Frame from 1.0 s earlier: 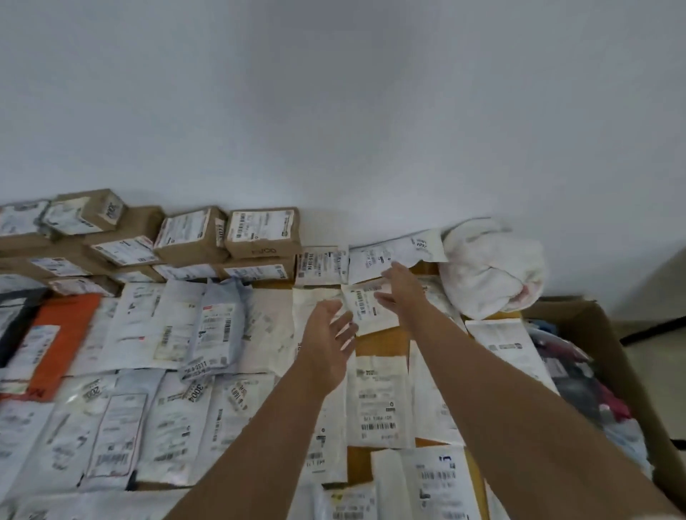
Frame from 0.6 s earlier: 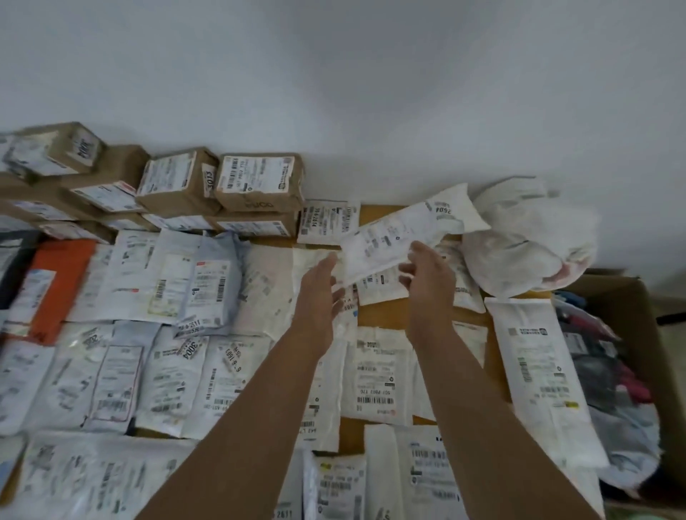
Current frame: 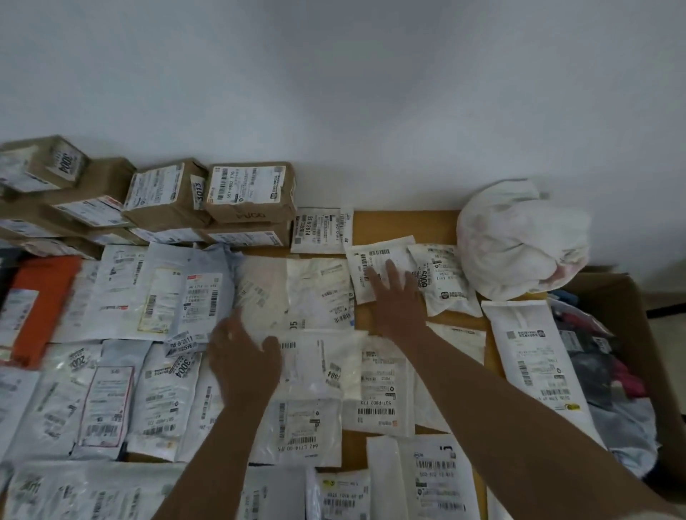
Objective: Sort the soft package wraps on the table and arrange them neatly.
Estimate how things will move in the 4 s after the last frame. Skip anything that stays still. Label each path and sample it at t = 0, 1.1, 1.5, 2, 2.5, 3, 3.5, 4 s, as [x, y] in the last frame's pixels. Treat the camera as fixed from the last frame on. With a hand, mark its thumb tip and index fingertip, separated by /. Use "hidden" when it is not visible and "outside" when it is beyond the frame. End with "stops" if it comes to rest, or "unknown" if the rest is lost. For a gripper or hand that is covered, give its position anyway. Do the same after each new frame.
long white mailer: [309, 365] [340, 368] [340, 368] [300, 365] [408, 291] [405, 294] stops
small square white mailer: [382, 266] [378, 230] stops
small white mailer marked 5005: [445, 279] [425, 250] [431, 233] stops
left hand: [270, 339]/[240, 312] [394, 267]/[389, 241] [389, 261]/[381, 235] [259, 358]/[233, 362] [387, 276]/[359, 259] [386, 315]/[377, 284] [397, 415]/[391, 392] [340, 445]/[338, 410]
right hand: [373, 309]/[372, 266] [420, 291]/[423, 257] [416, 273]/[426, 243] [337, 363]/[363, 342] [445, 299]/[461, 291] [402, 328]/[407, 304] [406, 405]/[426, 376] [356, 456]/[385, 413]

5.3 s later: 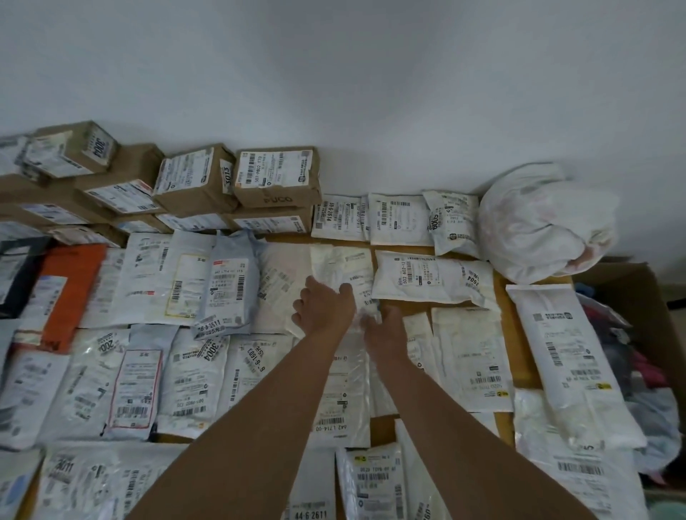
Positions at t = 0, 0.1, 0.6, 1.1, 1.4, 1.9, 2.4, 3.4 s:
long white mailer: [433, 280] [433, 280] [433, 280] [433, 280] [433, 280] [432, 282] [410, 278] [384, 318]
off-white mailer marked 2005: [343, 279] [338, 276] [311, 357] [328, 282] [324, 278] [341, 274] [336, 277] [308, 314]
left hand: [342, 287]/[309, 281] [333, 285]/[312, 278] [289, 301]/[289, 316] [309, 297]/[285, 281] [304, 312]/[306, 275] [339, 311]/[325, 274] [334, 313]/[320, 283] [260, 496]/[265, 462]
right hand: [364, 315]/[373, 310] [355, 319]/[358, 312] [318, 334]/[320, 289] [330, 302]/[326, 296] [352, 318]/[364, 302] [410, 301]/[412, 272] [387, 323]/[397, 286] outside/[378, 490]

